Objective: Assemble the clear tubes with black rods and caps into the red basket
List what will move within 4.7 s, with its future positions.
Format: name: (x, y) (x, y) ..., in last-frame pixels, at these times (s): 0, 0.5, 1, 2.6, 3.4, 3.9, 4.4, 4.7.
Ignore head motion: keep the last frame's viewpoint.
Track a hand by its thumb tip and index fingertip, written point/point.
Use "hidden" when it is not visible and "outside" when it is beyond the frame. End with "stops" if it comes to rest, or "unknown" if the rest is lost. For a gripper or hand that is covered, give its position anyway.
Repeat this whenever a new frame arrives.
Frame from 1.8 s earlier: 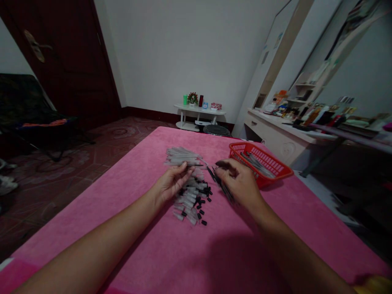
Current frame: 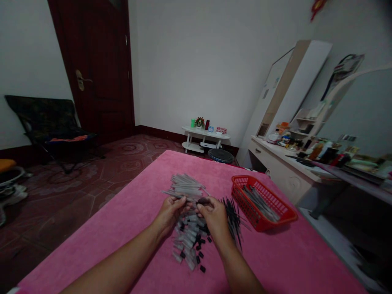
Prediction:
clear pen tube: (178, 197) (179, 198) (178, 197) (181, 198) (183, 197) (184, 197) (185, 196) (188, 200)
translucent pen cap: hidden hidden hidden hidden hidden hidden (202, 212) (210, 202)
right hand: (198, 204)/(199, 202) (197, 204)/(198, 202) (198, 205)/(197, 204) (196, 204)/(195, 211) (197, 204)/(196, 214) (201, 225)/(199, 221) (204, 212)/(202, 208) (209, 201)/(210, 197)

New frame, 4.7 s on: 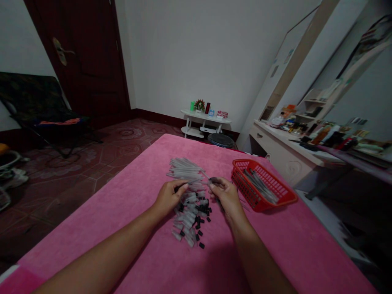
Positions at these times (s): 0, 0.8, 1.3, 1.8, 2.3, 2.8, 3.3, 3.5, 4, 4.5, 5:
clear pen tube: (188, 183) (195, 187) (196, 189) (196, 193) (236, 166) (253, 177) hidden hidden hidden hidden hidden
thin black rod: hidden hidden hidden hidden hidden hidden hidden hidden hidden (214, 192) (194, 189)
translucent pen cap: (210, 185) (208, 186) (205, 189) (204, 195) (248, 174) hidden hidden hidden hidden hidden hidden
left hand: (189, 187)/(192, 183) (190, 190)/(194, 187) (191, 192)/(192, 197) (189, 196)/(191, 193) (185, 183)/(186, 174) (183, 187)/(188, 187) (182, 190)/(186, 189) (179, 189)/(186, 189) (178, 190)/(182, 189) (181, 179)/(180, 177) (175, 175)/(175, 174)
right hand: (210, 184)/(210, 180) (212, 187)/(207, 185) (210, 188)/(204, 187) (209, 196)/(202, 194) (253, 177)/(250, 174) (258, 175)/(257, 173) (216, 202)/(220, 199) (218, 200)/(220, 200) (221, 202)/(220, 203) (219, 199)/(216, 200) (207, 204)/(205, 206)

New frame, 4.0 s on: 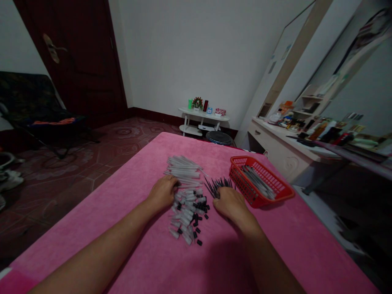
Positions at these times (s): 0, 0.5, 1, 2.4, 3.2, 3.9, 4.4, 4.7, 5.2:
clear pen tube: hidden (174, 173) (169, 173) (179, 181) (174, 177) (176, 179) stops
thin black rod: hidden (212, 189) (191, 186) hidden hidden hidden hidden hidden hidden
left hand: (176, 188)/(180, 187) (178, 177)/(178, 175) (172, 173)/(172, 172) (183, 180)/(182, 180) (174, 176)/(172, 174) (180, 178)/(179, 179) stops
right hand: (219, 199)/(218, 200) (217, 196)/(214, 197) (204, 202)/(203, 203) (206, 191)/(201, 189) (214, 207)/(211, 206) (206, 194)/(202, 193) (207, 202)/(205, 199) (210, 195)/(210, 193) (208, 198)/(205, 196)

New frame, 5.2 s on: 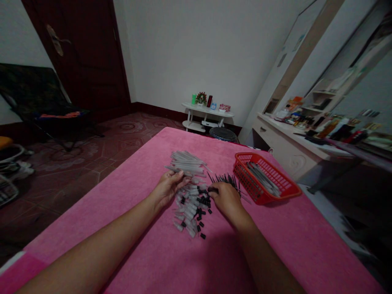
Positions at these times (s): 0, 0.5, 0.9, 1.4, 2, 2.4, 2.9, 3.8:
left hand: (184, 173)/(183, 173) (184, 173)/(183, 174) (184, 173)/(183, 173) (188, 175)/(186, 174) (191, 178)/(187, 174) stops
right hand: (212, 193)/(209, 191) (212, 195)/(209, 193) (215, 196)/(210, 194) (201, 184)/(202, 183) (200, 186)/(200, 184) (201, 186)/(199, 184) (202, 181)/(201, 189) (201, 182)/(200, 191)

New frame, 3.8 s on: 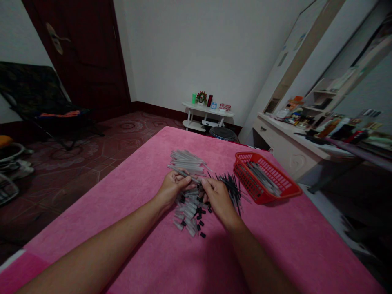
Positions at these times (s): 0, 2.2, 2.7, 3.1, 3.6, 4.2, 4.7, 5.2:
clear pen tube: (185, 176) hidden (194, 182) (198, 183) (199, 185) (206, 178) (268, 171) hidden
right hand: (201, 181)/(200, 190) (211, 199)/(210, 197) (220, 181)/(217, 180) (219, 182)/(214, 179) (214, 186)/(209, 189) (224, 176)/(223, 179) (281, 168)/(284, 168) (243, 171)/(240, 170)

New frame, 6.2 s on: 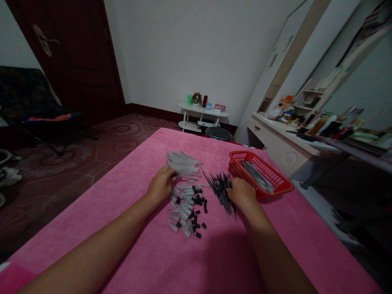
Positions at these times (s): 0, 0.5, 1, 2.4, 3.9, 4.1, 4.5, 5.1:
clear pen tube: hidden (171, 169) (173, 171) (170, 167) (177, 177) stops
thin black rod: hidden (225, 185) (194, 182) (182, 164) hidden hidden hidden hidden
left hand: (175, 178)/(179, 177) (180, 173)/(177, 170) (179, 172)/(177, 172) (169, 169)/(169, 167) (185, 177)/(181, 174) stops
right hand: (230, 189)/(230, 189) (232, 189)/(229, 189) (205, 189)/(203, 188) (212, 170)/(211, 172) (196, 185)/(197, 185) stops

